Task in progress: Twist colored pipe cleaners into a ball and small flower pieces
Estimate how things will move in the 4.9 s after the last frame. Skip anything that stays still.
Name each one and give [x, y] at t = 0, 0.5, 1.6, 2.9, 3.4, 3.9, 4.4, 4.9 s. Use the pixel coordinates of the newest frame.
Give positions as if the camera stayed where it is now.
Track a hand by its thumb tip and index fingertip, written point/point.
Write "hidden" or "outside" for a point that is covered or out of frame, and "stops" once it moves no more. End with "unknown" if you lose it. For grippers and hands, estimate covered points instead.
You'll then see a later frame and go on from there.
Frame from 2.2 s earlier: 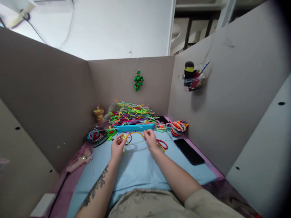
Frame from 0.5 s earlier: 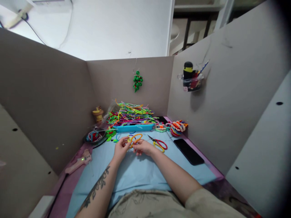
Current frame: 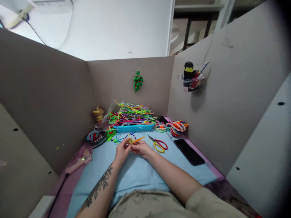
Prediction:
right hand: [131, 146]/[131, 144] [132, 147]/[133, 141] [134, 142]/[132, 141] [135, 143]/[135, 146] [135, 144]/[133, 141] [131, 147]/[129, 147] [135, 142]/[134, 140] [136, 141]/[136, 142]

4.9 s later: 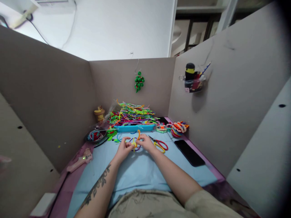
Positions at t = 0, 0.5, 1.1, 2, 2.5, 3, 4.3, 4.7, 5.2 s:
right hand: [137, 141]/[137, 142] [139, 137]/[137, 138] [136, 138]/[135, 141] [143, 135]/[143, 136] [140, 138]/[141, 139] [137, 144]/[137, 145] [136, 141]/[135, 140] [137, 139]/[137, 140] [135, 141]/[134, 140]

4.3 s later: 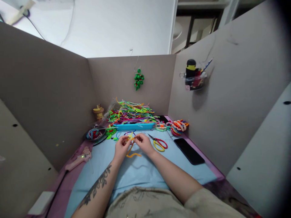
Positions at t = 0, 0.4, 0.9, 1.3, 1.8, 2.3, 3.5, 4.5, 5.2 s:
left hand: [132, 140]/[129, 138] [134, 143]/[131, 139] [132, 142]/[130, 139] [133, 143]/[131, 140] [127, 138]/[123, 136] [130, 140]/[125, 137] [132, 143]/[131, 138] [133, 142]/[130, 138] [132, 141]/[128, 137]
right hand: [135, 139]/[134, 139] [136, 138]/[136, 139] [134, 140]/[133, 139] [135, 140]/[135, 142] [131, 146]/[130, 140] [135, 139]/[134, 137] [138, 135]/[137, 139] [140, 135]/[139, 136] [142, 135]/[141, 134]

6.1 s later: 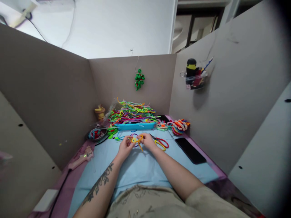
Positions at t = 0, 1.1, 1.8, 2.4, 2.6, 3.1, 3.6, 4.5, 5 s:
yellow, orange and purple pipe cleaner piece: [136, 140] [133, 137] [131, 137] [131, 139] [132, 140] [134, 141] [134, 141] [135, 139] [133, 137]
right hand: [139, 138]/[138, 139] [134, 141]/[133, 140] [132, 148]/[133, 148] [137, 141]/[134, 138] [137, 138]/[137, 137] [137, 138]/[137, 139] [136, 139]/[135, 140] [136, 140]/[137, 140] [136, 140]/[135, 138]

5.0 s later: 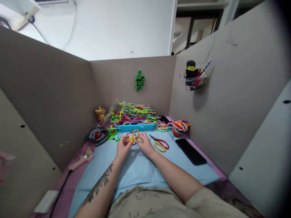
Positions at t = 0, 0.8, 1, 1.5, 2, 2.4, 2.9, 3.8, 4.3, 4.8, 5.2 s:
left hand: [133, 142]/[129, 138] [133, 141]/[128, 138] [134, 143]/[131, 139] [138, 146]/[135, 142] [135, 143]/[132, 140] [136, 144]/[132, 140] [136, 144]/[133, 140] [134, 143]/[132, 139] [135, 143]/[132, 141] [130, 140]/[126, 138] [133, 142]/[130, 140]
right hand: [137, 141]/[136, 139] [133, 146]/[132, 142] [133, 144]/[132, 143] [139, 137]/[139, 137] [136, 141]/[136, 139] [136, 141]/[137, 140] [137, 140]/[138, 139] [141, 135]/[140, 137] [137, 138]/[137, 139] [143, 133]/[143, 135] [143, 134]/[143, 135]

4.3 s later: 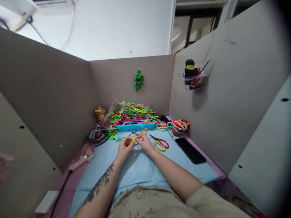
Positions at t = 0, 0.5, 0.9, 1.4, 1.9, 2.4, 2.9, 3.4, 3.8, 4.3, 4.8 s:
left hand: [134, 142]/[131, 140] [130, 139]/[126, 138] [133, 141]/[129, 140] [135, 143]/[131, 141] [134, 143]/[131, 141] [133, 142]/[129, 140] [131, 140]/[127, 139] [131, 140]/[127, 139] [131, 140]/[127, 139] [134, 143]/[131, 141] [135, 143]/[132, 142]
right hand: [136, 137]/[137, 139] [143, 132]/[143, 134] [143, 133]/[143, 134] [138, 139]/[138, 139] [136, 150]/[134, 142] [135, 142]/[131, 137] [137, 139]/[134, 138] [134, 143]/[132, 143] [134, 151]/[133, 153] [136, 140]/[136, 140] [136, 140]/[135, 139]

